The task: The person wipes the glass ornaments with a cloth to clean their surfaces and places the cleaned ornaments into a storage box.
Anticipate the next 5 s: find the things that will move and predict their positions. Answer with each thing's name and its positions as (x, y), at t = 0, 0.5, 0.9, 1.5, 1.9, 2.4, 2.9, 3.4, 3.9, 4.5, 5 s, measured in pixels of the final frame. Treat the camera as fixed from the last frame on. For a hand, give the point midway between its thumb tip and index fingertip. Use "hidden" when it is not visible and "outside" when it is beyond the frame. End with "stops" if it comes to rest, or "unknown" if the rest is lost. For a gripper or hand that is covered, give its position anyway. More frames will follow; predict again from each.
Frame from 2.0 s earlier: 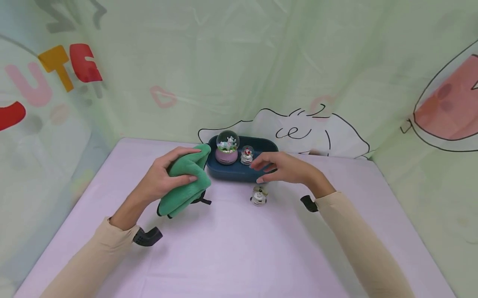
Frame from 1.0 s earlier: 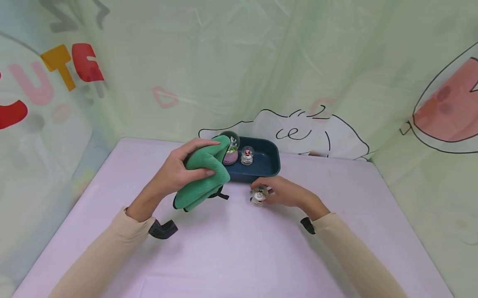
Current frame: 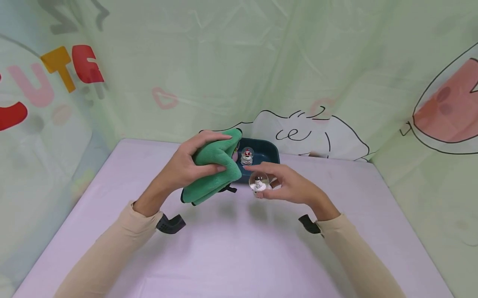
green cleaning cloth: (213, 167) (217, 173) (217, 179) (219, 184) (218, 180) (217, 180) (219, 177) stops
small snow globe with white base: (259, 184) (255, 172) (250, 168) (245, 170) (241, 165) (239, 164) stops
left hand: (238, 153) (242, 160) (242, 164) (245, 167) (239, 159) (240, 157) (241, 152) (238, 153) stops
right hand: (262, 182) (262, 173) (258, 168) (252, 171) (252, 167) stops

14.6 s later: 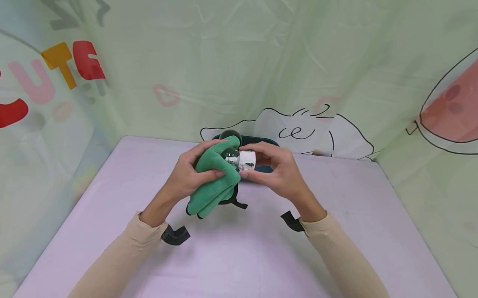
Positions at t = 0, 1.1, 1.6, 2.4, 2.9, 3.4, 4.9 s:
green cleaning cloth: (214, 177) (214, 177) (214, 177) (214, 177) (214, 176) (215, 177) (185, 188)
small snow globe with white base: (239, 160) (238, 162) (237, 162) (239, 159) (239, 159) (241, 162) (262, 155)
left hand: (236, 157) (237, 154) (238, 154) (237, 156) (235, 154) (239, 157) (211, 168)
right hand: (253, 163) (251, 165) (251, 165) (252, 164) (250, 164) (250, 162) (271, 153)

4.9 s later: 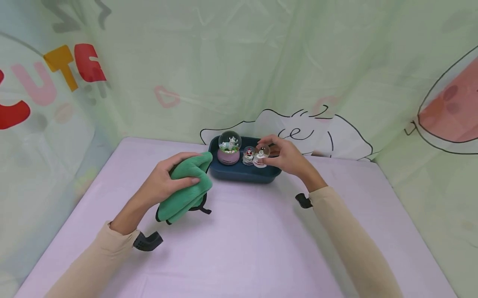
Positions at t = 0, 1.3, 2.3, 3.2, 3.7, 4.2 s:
green cleaning cloth: (185, 188) (160, 191) (171, 185) (179, 183) (169, 185) (157, 190)
left hand: (211, 168) (184, 169) (194, 165) (205, 166) (198, 171) (187, 181)
right hand: (270, 154) (273, 156) (270, 149) (261, 173) (266, 181) (276, 189)

